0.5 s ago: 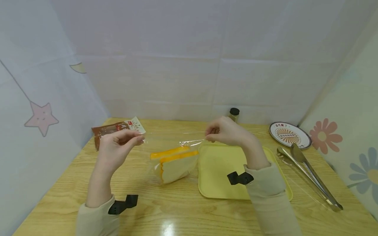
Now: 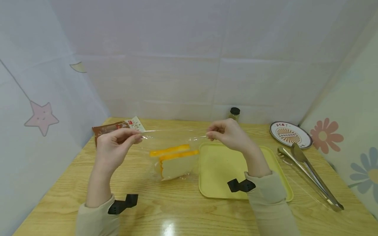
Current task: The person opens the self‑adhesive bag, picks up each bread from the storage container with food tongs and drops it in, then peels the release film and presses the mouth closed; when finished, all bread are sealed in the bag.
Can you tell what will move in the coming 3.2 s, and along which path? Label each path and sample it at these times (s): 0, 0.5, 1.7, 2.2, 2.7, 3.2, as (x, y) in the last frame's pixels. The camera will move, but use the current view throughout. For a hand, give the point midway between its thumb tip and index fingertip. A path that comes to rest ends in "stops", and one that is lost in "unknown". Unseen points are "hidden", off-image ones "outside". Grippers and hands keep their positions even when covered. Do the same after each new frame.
clear plastic bag with bread slices: (174, 157) (174, 155) (171, 186) (171, 173) (170, 167) (169, 166)
left hand: (136, 136) (133, 135) (131, 151) (142, 138) (146, 139) (145, 137)
right hand: (202, 135) (203, 134) (201, 151) (189, 139) stops

